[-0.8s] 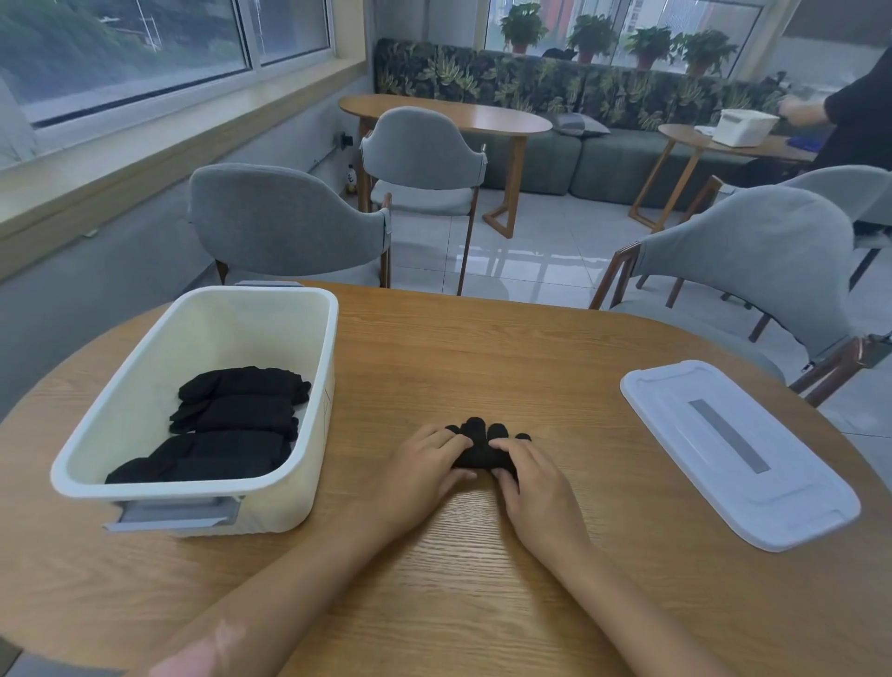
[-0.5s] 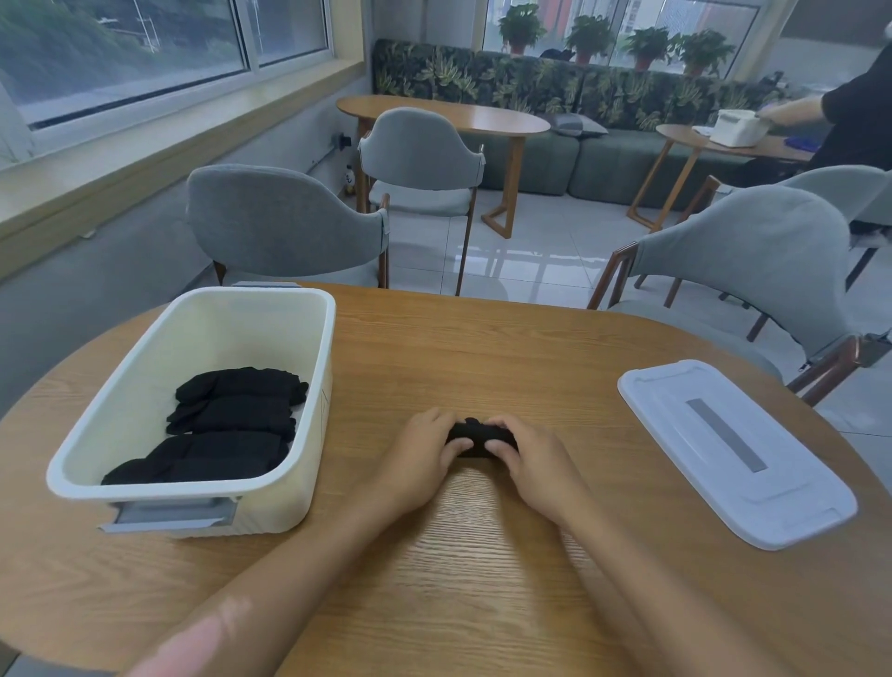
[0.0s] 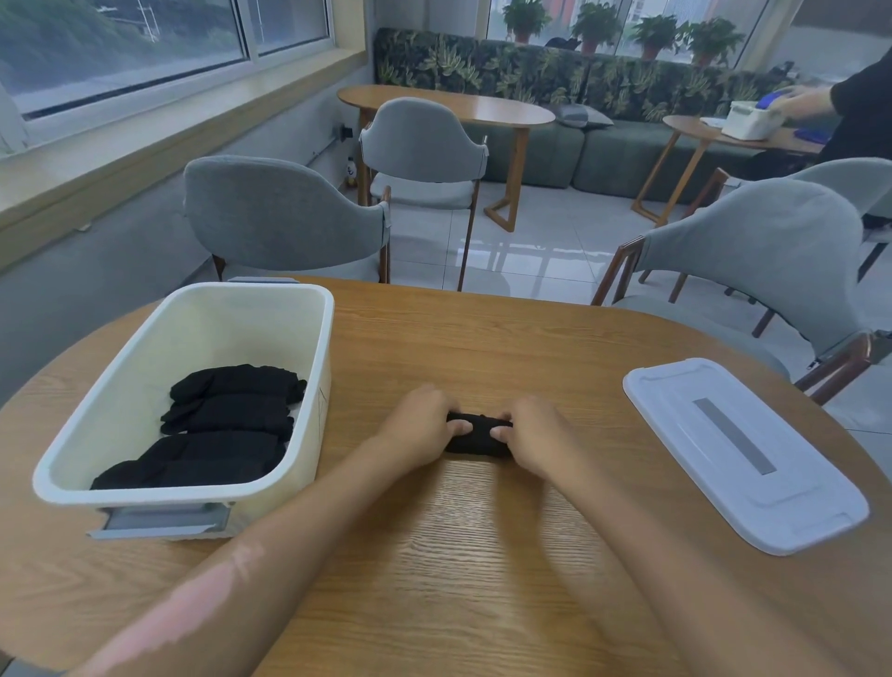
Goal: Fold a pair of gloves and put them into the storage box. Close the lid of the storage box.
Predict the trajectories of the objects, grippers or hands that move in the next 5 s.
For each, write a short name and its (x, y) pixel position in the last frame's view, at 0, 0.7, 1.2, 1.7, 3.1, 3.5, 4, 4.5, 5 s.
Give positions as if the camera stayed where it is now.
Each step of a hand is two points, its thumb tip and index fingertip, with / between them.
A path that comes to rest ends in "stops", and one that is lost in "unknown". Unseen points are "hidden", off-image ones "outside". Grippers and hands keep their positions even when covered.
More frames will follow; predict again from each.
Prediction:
pair of black gloves: (478, 436) (478, 452) (469, 432) (306, 362) (208, 434) (211, 430) (289, 428) (433, 435) (471, 441)
cream plastic storage box: (206, 410) (206, 410) (206, 410) (206, 410) (206, 410) (206, 415) (291, 412) (450, 423) (499, 431)
left hand: (469, 419)/(455, 425) (462, 442)/(460, 432) (456, 419)/(458, 408) (296, 346)/(298, 335) (201, 411)/(204, 407) (130, 358)/(132, 327) (200, 368)/(203, 334) (363, 374)/(364, 340) (430, 385)/(427, 351)
right hand: (494, 426)/(494, 427) (493, 443)/(484, 444) (485, 427)/(473, 416) (327, 353)/(312, 339) (233, 412)/(225, 404) (302, 378)/(301, 330) (381, 377)/(377, 333) (534, 400)/(524, 354) (597, 370)/(592, 348)

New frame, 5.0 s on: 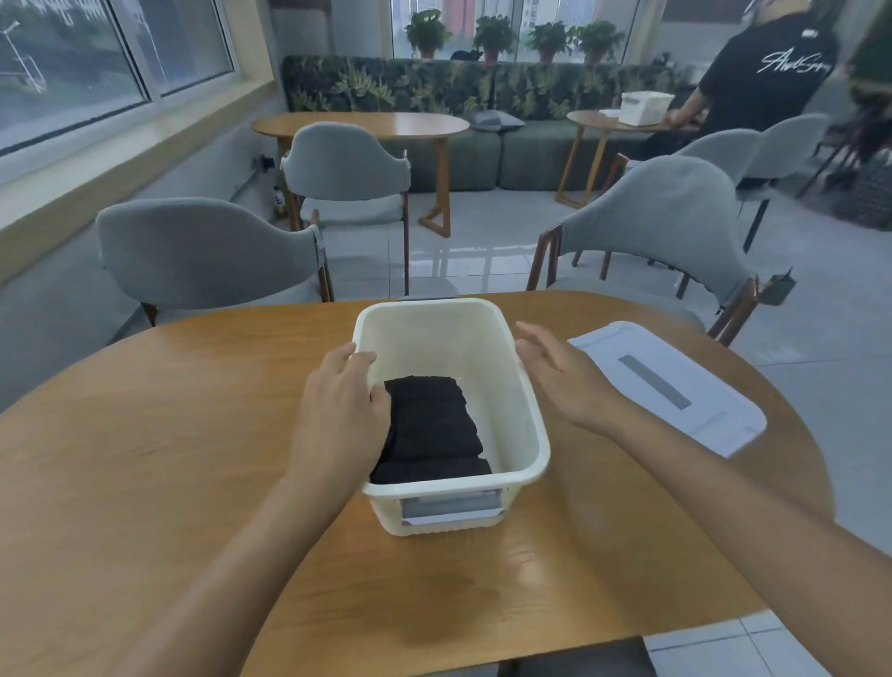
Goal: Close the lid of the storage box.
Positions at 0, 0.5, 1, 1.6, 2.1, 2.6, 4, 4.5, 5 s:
white box lid with gray handle: (659, 384) (659, 384) (658, 386) (646, 362) (505, 348) (436, 383) (444, 387) stops
left hand: (373, 383)/(367, 353) (381, 383)/(375, 360) (382, 382)/(376, 363) (377, 381)/(376, 365) (357, 368)/(362, 347) (342, 366)/(359, 349) (461, 498)/(446, 417) (448, 453)/(451, 418) (402, 351)/(412, 348)
right hand: (519, 342)/(515, 325) (649, 377)/(669, 384) (638, 383)/(669, 385) (632, 336)/(638, 320) (495, 301)/(501, 302) (428, 346)/(439, 346) (428, 297)/(436, 298) stops

